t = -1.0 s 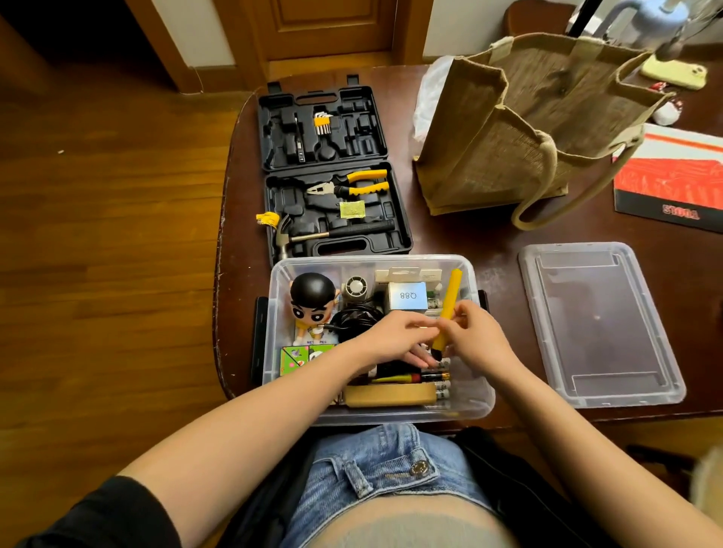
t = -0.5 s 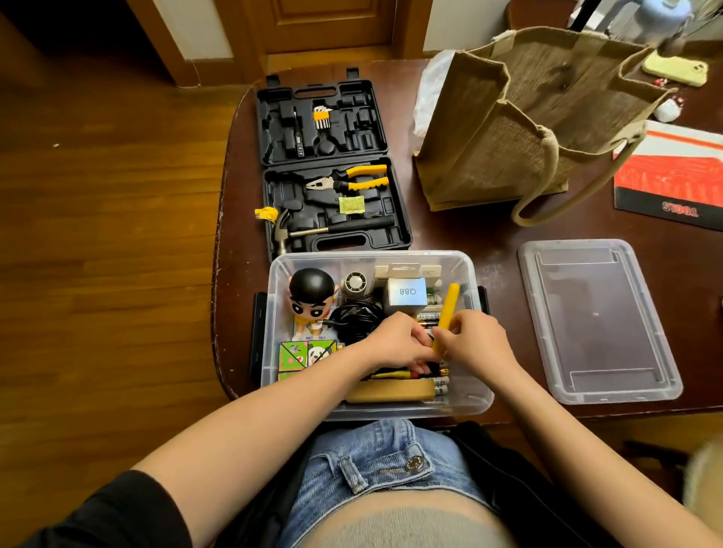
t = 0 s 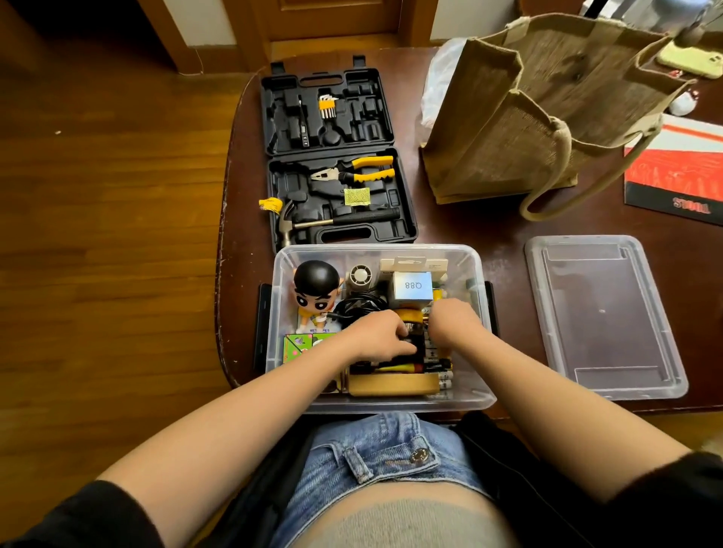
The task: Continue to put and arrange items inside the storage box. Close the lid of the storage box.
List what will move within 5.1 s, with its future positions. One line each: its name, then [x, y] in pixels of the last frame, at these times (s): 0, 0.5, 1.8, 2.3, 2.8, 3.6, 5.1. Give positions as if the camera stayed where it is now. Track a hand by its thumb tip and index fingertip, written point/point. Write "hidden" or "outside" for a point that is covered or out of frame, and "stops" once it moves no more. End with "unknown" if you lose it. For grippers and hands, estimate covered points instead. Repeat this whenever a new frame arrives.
clear plastic box lid: [604, 315] [604, 315] [604, 315] [604, 315] [593, 315] [573, 340] [524, 270]
coiled black cable: [360, 310] [367, 320] [370, 323] [363, 317] stops
left hand: [416, 346]/[404, 336] [375, 317]/[383, 309] [367, 309]/[377, 296] [512, 305]/[525, 308] [557, 360]/[549, 350] [556, 384]/[519, 375] [484, 337]/[503, 344]
right hand: [441, 325]/[441, 330] [445, 328]/[440, 327] [427, 317]/[422, 311] [554, 323]/[545, 318] [676, 371]/[678, 357] [652, 383]/[659, 395] [646, 323]/[639, 326]

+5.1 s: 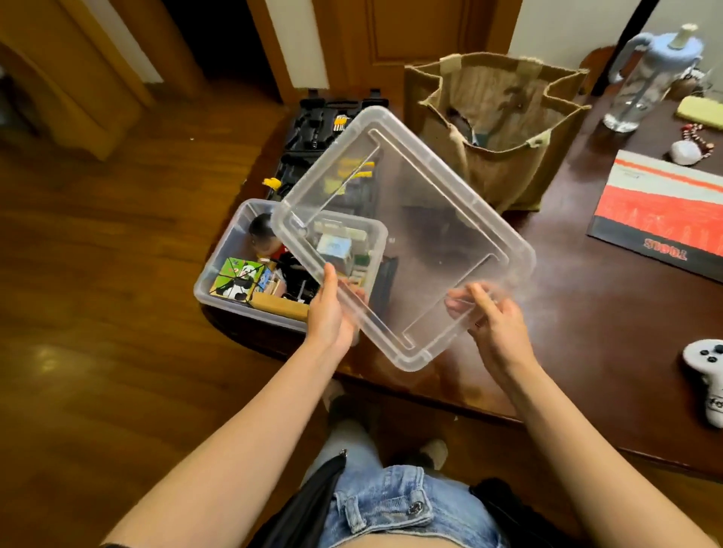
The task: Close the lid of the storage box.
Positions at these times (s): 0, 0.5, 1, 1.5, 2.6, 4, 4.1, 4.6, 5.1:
clear plastic box lid: [403, 238] [305, 267] [292, 263] [295, 267] [294, 262] [300, 265] stops
left hand: [332, 266]/[348, 277] [193, 261]/[186, 257] [211, 232]/[215, 225] [221, 239]/[217, 240] [232, 242]/[222, 216] [238, 227]/[237, 223] [233, 221]/[241, 222] [217, 212]/[229, 221] [227, 221]/[240, 231]
right hand: [471, 286]/[464, 287] [384, 234]/[367, 246] [356, 242]/[365, 235] [366, 249]/[367, 248] [357, 261]/[384, 239] [384, 255]/[368, 266] [383, 255]/[368, 264] [391, 234]/[365, 251] [375, 235]/[369, 255]

